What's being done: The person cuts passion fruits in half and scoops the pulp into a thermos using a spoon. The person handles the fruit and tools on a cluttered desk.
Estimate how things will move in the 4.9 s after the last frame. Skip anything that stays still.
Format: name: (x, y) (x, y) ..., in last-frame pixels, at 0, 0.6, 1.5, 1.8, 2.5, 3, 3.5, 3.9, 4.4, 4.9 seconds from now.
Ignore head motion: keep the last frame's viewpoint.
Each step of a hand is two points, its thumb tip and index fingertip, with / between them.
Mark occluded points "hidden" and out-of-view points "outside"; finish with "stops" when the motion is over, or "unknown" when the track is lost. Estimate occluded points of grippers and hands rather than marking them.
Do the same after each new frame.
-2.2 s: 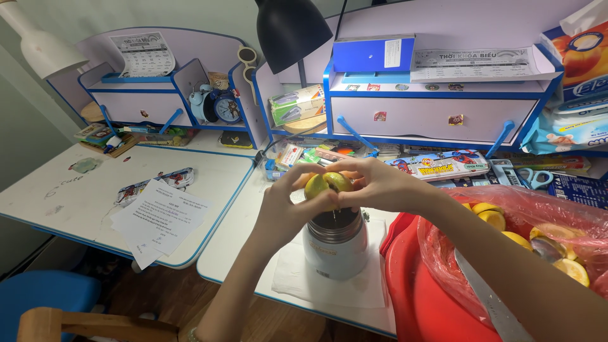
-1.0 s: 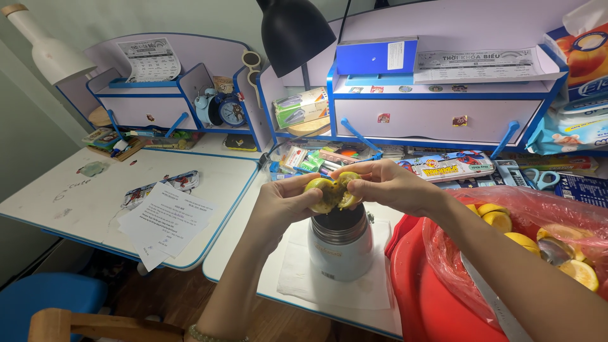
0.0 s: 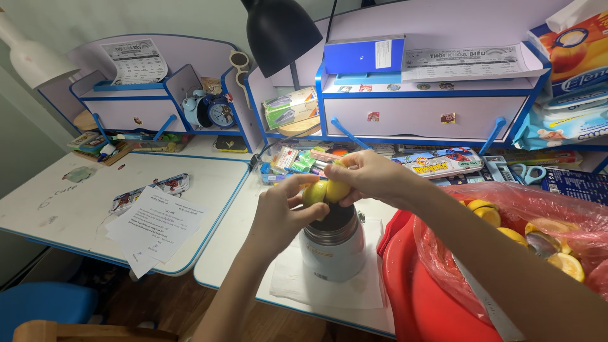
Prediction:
yellow passion fruit half: (315, 194) (317, 193) (316, 185) (310, 179) (318, 191) (318, 195) (322, 195) (321, 195) (317, 193) (315, 195)
yellow passion fruit half: (337, 188) (344, 190) (344, 212) (350, 204) (350, 197) (464, 230) (452, 241) stops
metal spoon: (541, 245) (541, 245) (541, 245) (541, 245) (541, 245) (541, 245) (546, 294) (557, 275) (541, 211) (389, 229)
left hand: (326, 205)/(319, 178) (324, 189)/(325, 176) (307, 157)/(316, 180) (298, 155)/(311, 178) (332, 192)/(326, 174) (331, 191)/(323, 184) (332, 186)/(327, 185) (329, 185)/(328, 184) (317, 180)/(323, 182) (310, 178)/(320, 183)
right hand: (327, 166)/(325, 182) (338, 198)/(326, 180) (343, 232)/(336, 196) (342, 220)/(351, 185) (347, 212)/(344, 175) (455, 236)/(463, 208) (542, 286)/(516, 271) (568, 280)/(545, 262) (488, 210)/(475, 194) (358, 219)/(354, 215)

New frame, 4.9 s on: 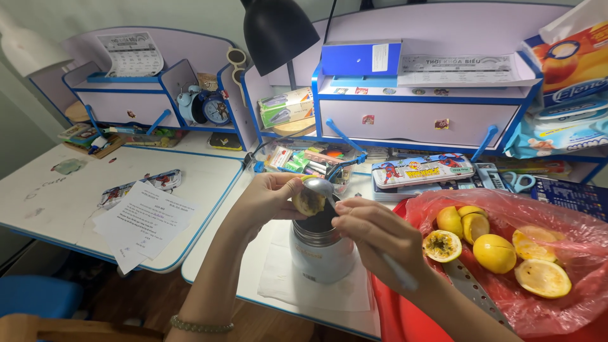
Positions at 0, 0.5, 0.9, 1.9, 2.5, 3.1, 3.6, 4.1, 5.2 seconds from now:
metal spoon: (366, 237) (361, 242) (352, 246) (386, 207) (377, 244) (364, 267) (407, 205) (413, 205) (365, 259)
left hand: (302, 180)/(312, 185) (306, 180)/(315, 183) (309, 185)/(316, 183) (312, 192)/(317, 177) (311, 193)/(319, 178) (311, 193)/(319, 180) (314, 197)/(320, 179) (316, 200)/(324, 180) (309, 197)/(318, 175)
right hand: (348, 223)/(343, 218) (356, 241)/(348, 236) (348, 246)/(339, 242) (364, 200)/(354, 204) (354, 240)/(346, 237) (351, 262)/(343, 255) (369, 201)/(358, 205) (367, 205)/(358, 210) (336, 259)/(327, 249)

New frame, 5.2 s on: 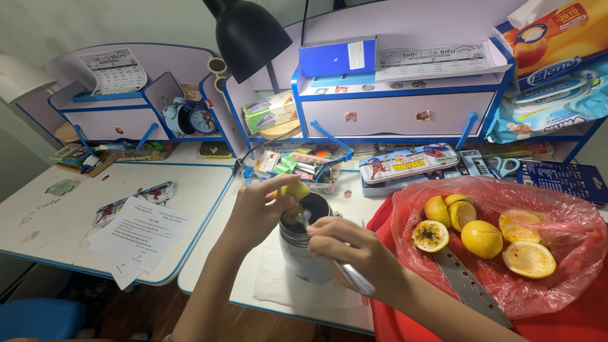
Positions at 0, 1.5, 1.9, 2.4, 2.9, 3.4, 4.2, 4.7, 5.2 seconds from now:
yellow passion fruit half: (295, 192) (477, 217) (472, 231) stops
yellow passion fruit half: (430, 236) hidden (444, 241) (429, 229) (350, 184) (288, 184) (288, 203) stops
metal spoon: (331, 253) outside (559, 237) (564, 230) (494, 193) (366, 190) (357, 240) (346, 238) (336, 240)
left hand: (295, 197)/(302, 175) (507, 242)/(476, 224) (446, 265)/(426, 239) (438, 256)/(411, 220) (358, 210)/(349, 172) (292, 200)/(293, 169) (297, 220)/(293, 186) (292, 217)/(294, 184) (294, 217)/(297, 188)
right hand: (323, 256)/(313, 247) (604, 208)/(584, 210) (542, 236)/(523, 230) (545, 229)/(531, 228) (468, 191)/(458, 187) (352, 194)/(343, 188) (341, 224)/(326, 223) (327, 226)/(319, 224) (324, 230)/(316, 229)

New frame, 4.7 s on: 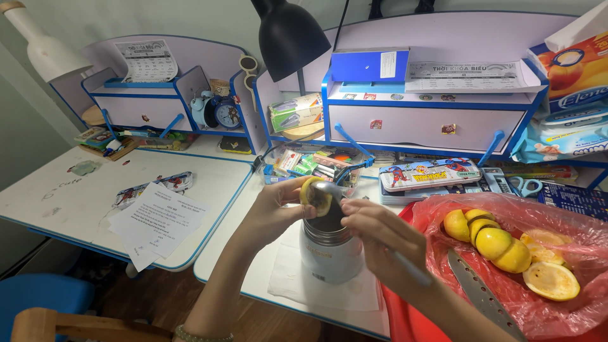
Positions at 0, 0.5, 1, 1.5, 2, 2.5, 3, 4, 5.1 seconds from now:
metal spoon: (375, 236) (365, 237) (376, 243) (385, 208) (389, 233) (380, 195) (360, 211) (387, 255) (353, 249)
left hand: (317, 211)/(320, 180) (319, 212)/(323, 184) (319, 209)/(322, 180) (321, 216)/(328, 182) (319, 212)/(323, 178) (319, 215)/(329, 180) (317, 211)/(326, 176) (317, 211)/(332, 177) (319, 211)/(334, 180)
right hand: (356, 222)/(349, 219) (352, 226)/(346, 224) (361, 237)/(358, 237) (366, 210)/(358, 211) (374, 224)/(364, 228) (379, 194)/(369, 200) (376, 217)/(369, 220) (371, 249)/(365, 248) (340, 251)/(332, 244)

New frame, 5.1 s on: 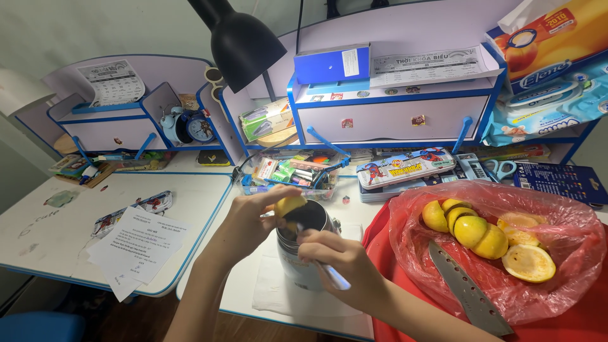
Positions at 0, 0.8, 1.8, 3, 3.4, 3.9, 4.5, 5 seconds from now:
yellow passion fruit half: (290, 206) (415, 212) (440, 243) stops
metal spoon: (320, 256) (518, 188) (560, 296) (506, 266) stops
white paper tissue: (304, 294) (304, 294) (304, 294) (304, 294) (303, 298) (302, 292) (300, 287) (226, 273)
left hand: (291, 219)/(301, 187) (421, 240)/(405, 208) (453, 232)/(444, 223) (252, 227)/(263, 212) (281, 260)/(276, 233) (271, 257)/(272, 246) (302, 292)/(292, 270) (218, 250)/(220, 244)
right hand: (315, 258)/(304, 253) (494, 194)/(481, 191) (550, 276)/(516, 257) (268, 251)/(271, 194) (273, 244)/(289, 191) (273, 231)/(294, 187) (280, 217)/(306, 176) (274, 225)/(299, 185)

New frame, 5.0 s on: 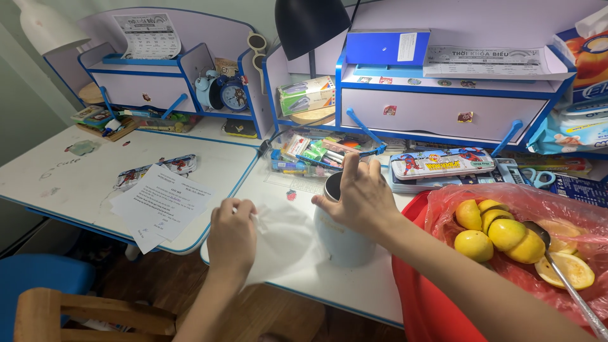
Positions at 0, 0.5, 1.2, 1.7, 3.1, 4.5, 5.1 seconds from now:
white steel thermos: (344, 228) (345, 224) (346, 217) (343, 227) (406, 232) stops
white paper tissue: (271, 242) (334, 216) (382, 222) (366, 247) outside (528, 248) (570, 232)
kitchen knife with perforated blade and black handle: (509, 298) (509, 298) (509, 298) (509, 298) (509, 298) (508, 319) outside
left hand: (251, 219)/(253, 214) (292, 178)/(297, 164) (352, 202)/(343, 175) (352, 237)/(329, 184) (565, 227)/(580, 215) (500, 243)/(477, 232) (524, 227)/(507, 217)
right hand: (315, 202)/(348, 164) (319, 188)/(321, 151) (388, 209)/(386, 191) (369, 228)/(373, 214) outside outside outside

